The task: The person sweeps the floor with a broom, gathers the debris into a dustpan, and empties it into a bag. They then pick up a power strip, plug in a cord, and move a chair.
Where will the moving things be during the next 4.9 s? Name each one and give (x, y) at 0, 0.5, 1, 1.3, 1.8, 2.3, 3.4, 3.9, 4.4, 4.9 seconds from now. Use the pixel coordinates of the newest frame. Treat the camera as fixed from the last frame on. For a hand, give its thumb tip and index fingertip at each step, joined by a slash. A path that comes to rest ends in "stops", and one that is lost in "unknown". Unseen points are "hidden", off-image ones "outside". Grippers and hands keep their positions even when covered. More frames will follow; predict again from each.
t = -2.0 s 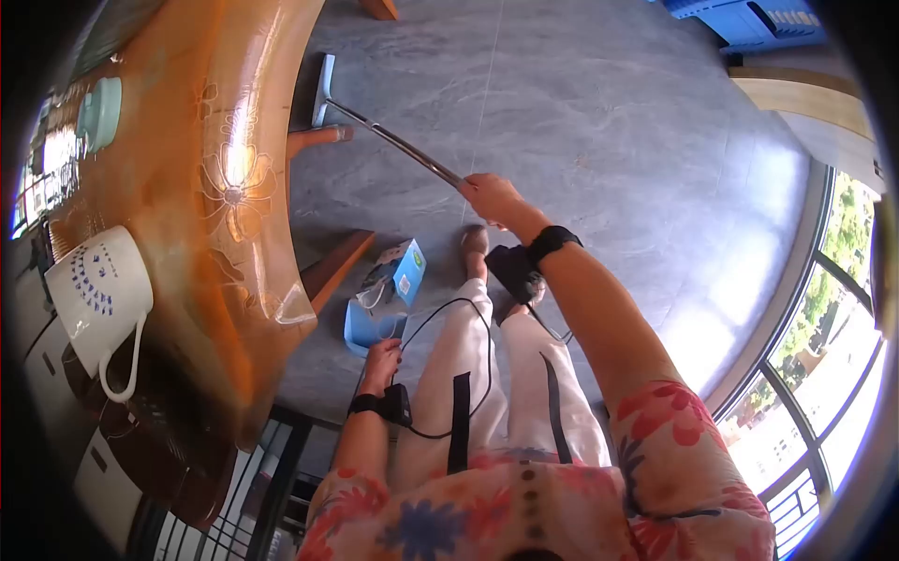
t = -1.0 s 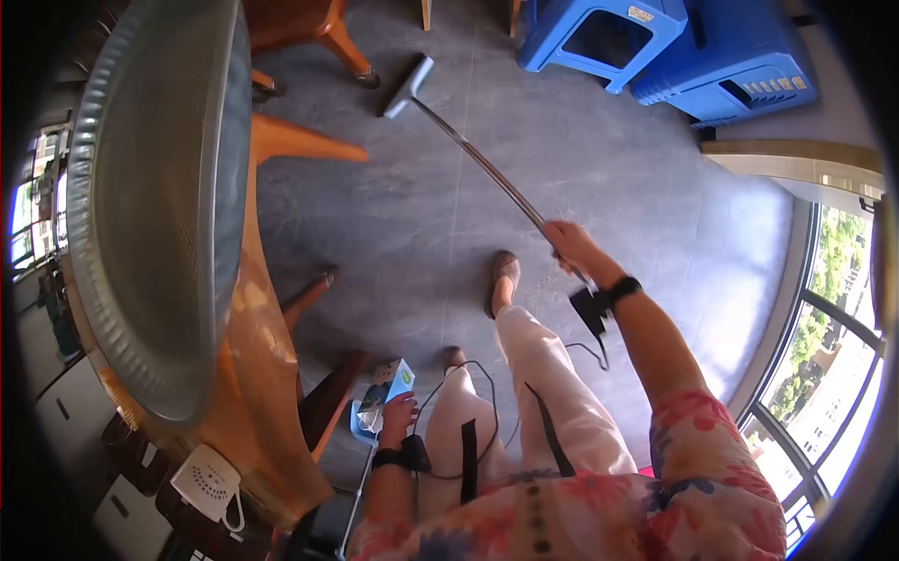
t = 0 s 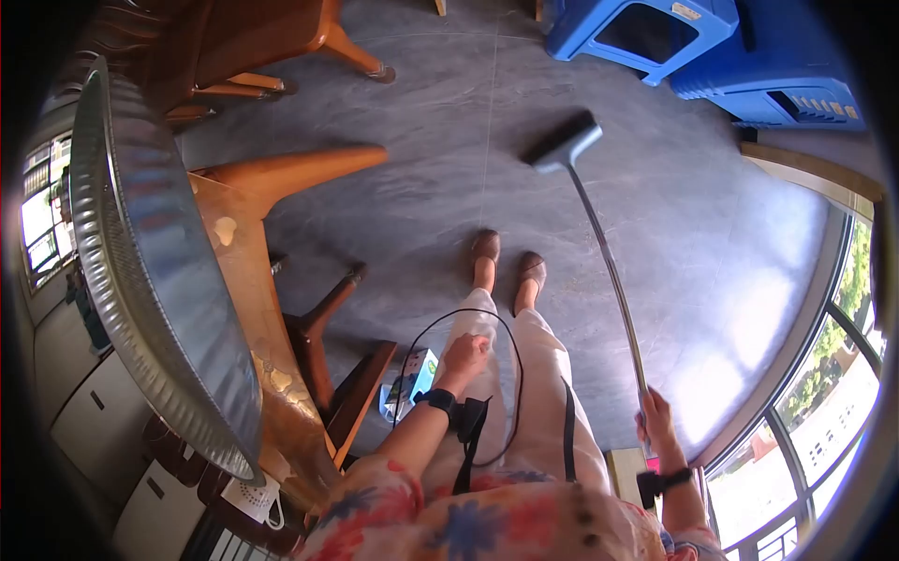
blue broom with metal handle: (607, 257) (457, 161) (346, 129) (409, 128) (503, 154) (512, 122) (636, 268) (694, 243) (727, 277) (695, 291)
right hand: (646, 390)/(637, 386) (596, 248)/(595, 230) (408, 171)/(412, 178) (504, 164)/(509, 167) (632, 213)/(633, 211) (594, 230)/(588, 242) (646, 383)/(635, 390) (687, 353)/(673, 356) (709, 361)/(694, 355) (673, 375)/(660, 373)

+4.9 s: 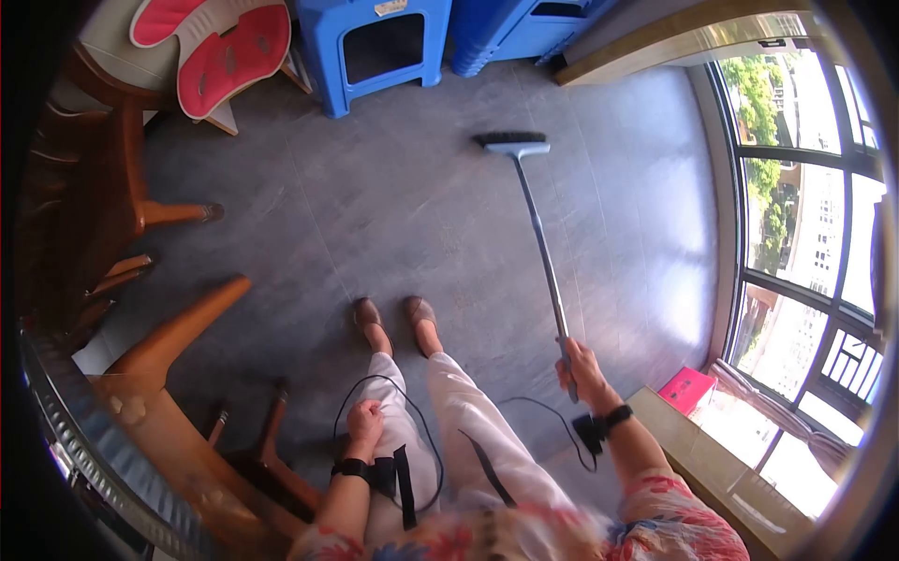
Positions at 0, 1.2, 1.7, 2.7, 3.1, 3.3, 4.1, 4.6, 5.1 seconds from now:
blue broom with metal handle: (542, 245) (475, 257) (524, 205) (572, 241) (582, 334) (585, 288) (555, 382) (671, 317) (669, 388)
left hand: (374, 409)/(378, 406) (376, 413)/(377, 409) (374, 414)/(376, 410) (381, 413)/(384, 410) (392, 411)/(394, 404) (410, 425)/(411, 418) (433, 487)/(433, 480) (500, 477)/(498, 472) (548, 456)/(544, 449)
right hand: (567, 336)/(556, 340) (537, 360)/(529, 367) (558, 287)/(546, 291) (592, 312)/(580, 317) (618, 416)/(603, 420) (615, 374)/(609, 368) (612, 454)/(613, 431) (664, 367)/(660, 348) (668, 453)/(670, 436)

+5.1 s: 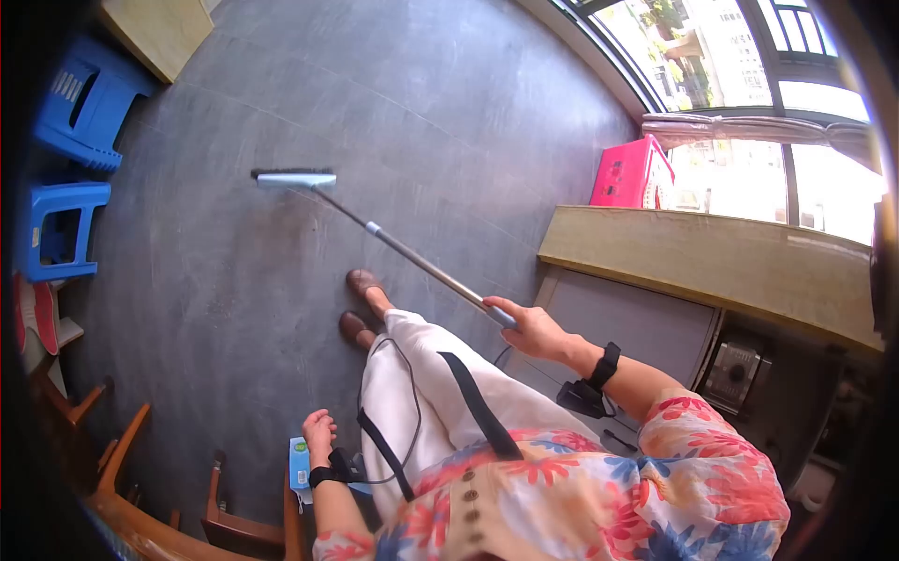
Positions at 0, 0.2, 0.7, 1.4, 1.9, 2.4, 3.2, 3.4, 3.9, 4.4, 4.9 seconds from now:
blue broom with metal handle: (382, 236) (472, 193) (614, 166) (629, 125) (598, 114) (520, 191) (459, 96) (453, 63) (372, 185) (198, 232) (277, 313)
left hand: (329, 420)/(327, 412) (344, 425)/(343, 417) (404, 379)/(401, 374) (464, 303)/(459, 302) (461, 343)/(456, 340) (429, 392)/(425, 385) (404, 423)/(401, 416) (431, 404)/(428, 396) (463, 360)/(459, 356) (479, 400)/(474, 393) (462, 421)/(457, 415)
right hand: (510, 332)/(489, 300) (549, 309)/(544, 278) (619, 209)/(620, 198) (651, 177)/(646, 168) (613, 168)/(610, 153) (585, 281)/(574, 253) (523, 159)/(517, 136) (479, 104)/(475, 92) (504, 191)/(471, 164) (258, 224)/(234, 210) (396, 278)/(355, 267)

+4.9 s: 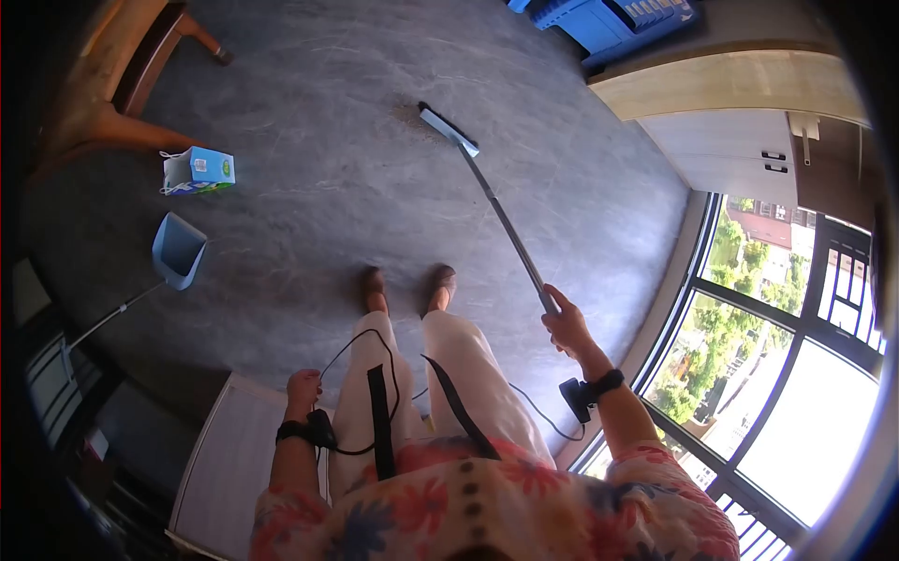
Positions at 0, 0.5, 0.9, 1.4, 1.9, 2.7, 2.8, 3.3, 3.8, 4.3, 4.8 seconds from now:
blue broom with metal handle: (497, 208) (523, 214) (519, 131) (436, 116) (433, 114) (332, 162) (297, 150) (304, 200) (260, 257) (381, 257) (404, 170)
blue long-handled dustpan: (178, 254) (178, 254) (178, 254) (178, 254) (178, 254) (178, 254) (177, 252) (183, 254) (188, 262) (220, 260) (271, 227)
left hand: (317, 381)/(319, 374) (334, 384)/(335, 377) (355, 386)/(356, 379) (373, 406)/(373, 399) (337, 381)/(338, 374) (64, 364)/(54, 352) (63, 365)/(52, 354) (82, 370)/(72, 363) (94, 372)/(93, 373) (110, 369)/(105, 369) (133, 337)/(123, 336)
right hand: (548, 317)/(545, 284) (554, 314)/(553, 281) (567, 226)/(564, 197) (508, 190)/(491, 159) (533, 198)/(517, 168) (440, 279)/(436, 233) (378, 263)/(391, 227) (378, 285)/(389, 297) (350, 326)/(359, 325) (482, 343)/(484, 345) (496, 299)/(486, 255)

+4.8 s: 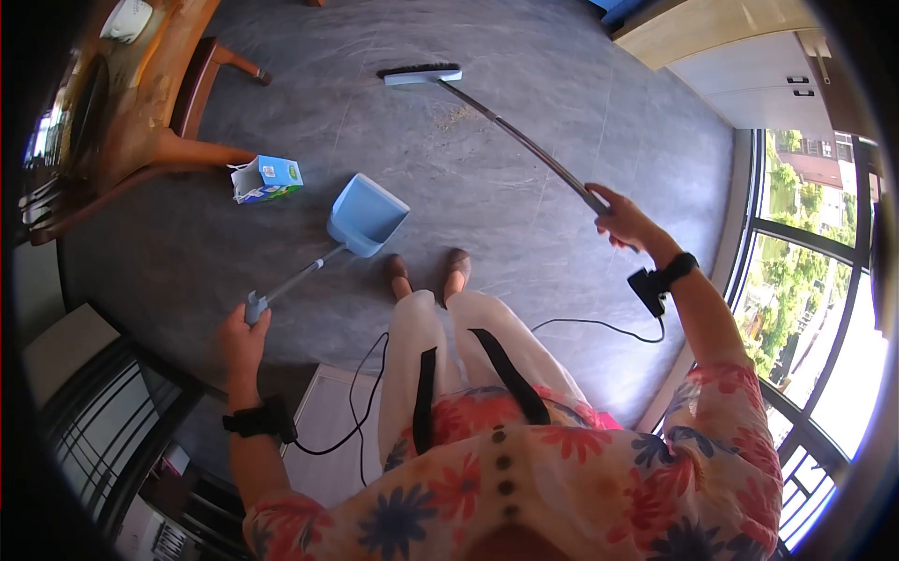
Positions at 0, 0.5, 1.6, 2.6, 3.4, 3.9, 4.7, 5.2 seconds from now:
blue broom with metal handle: (513, 132) (499, 165) (558, 239) (450, 261) (467, 254) (415, 291) (373, 315) (409, 225)
blue long-handled dustpan: (365, 219) (375, 201) (366, 197) stops
left hand: (266, 314)/(253, 317) (270, 276)/(258, 273) (243, 258)/(234, 247) (242, 264)/(231, 253) (240, 257)/(233, 239) (241, 260)/(232, 248) (231, 268)/(222, 257) (206, 312)/(198, 299)
right hand: (603, 221)/(588, 190) (579, 245)/(561, 216) (562, 330)/(574, 301) (472, 367)/(481, 332) (505, 372)/(507, 338) (431, 394)/(445, 359) (445, 443)/(447, 405) (468, 345)/(471, 303)

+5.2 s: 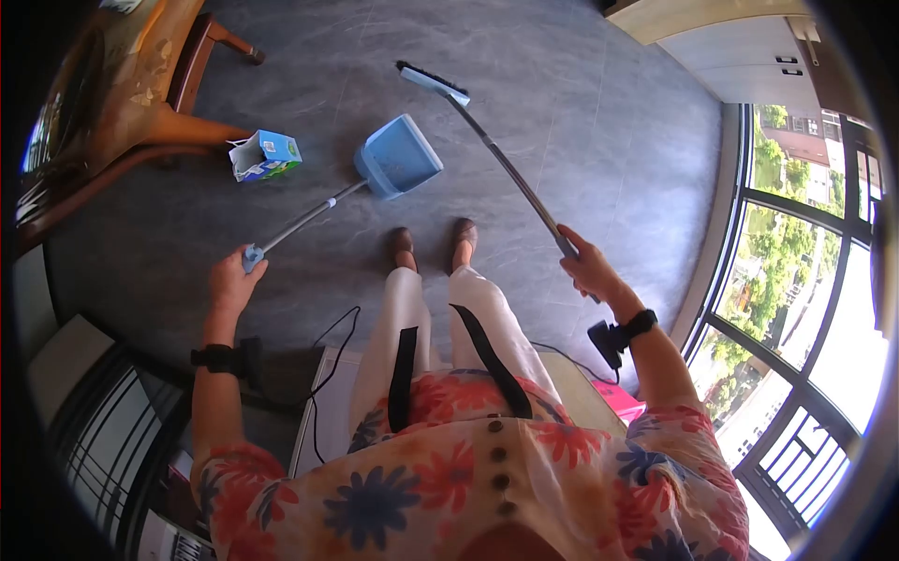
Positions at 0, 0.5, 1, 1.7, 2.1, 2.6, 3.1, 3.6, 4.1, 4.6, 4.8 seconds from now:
blue broom with metal handle: (503, 158) (506, 186) (538, 187) (511, 289) (413, 294) (552, 339) (560, 330) (408, 300) (379, 285) (399, 259) (343, 287)
blue long-handled dustpan: (396, 160) (386, 174) (385, 157) (374, 186) (383, 204) (399, 209) (415, 210) (397, 208) (341, 202) (292, 209) (288, 210)
left hand: (265, 264)/(252, 251) (288, 262)/(275, 248) (279, 211)/(272, 191) (269, 200)/(270, 176) (264, 201)/(267, 180) (259, 200)/(261, 177) (258, 197)/(261, 179) (259, 197)/(261, 177) (264, 203)/(267, 180) (219, 229)/(220, 208) (218, 232)/(220, 211)
right hand: (566, 264)/(560, 228) (586, 268)/(568, 241) (559, 293)/(561, 262) (475, 373)/(493, 353) (404, 402)/(417, 371) (507, 410)/(525, 395) (510, 363)/(527, 353) (394, 414)/(406, 386) (363, 398)/(379, 371) (369, 367)/(387, 338) (347, 408)/(358, 378)

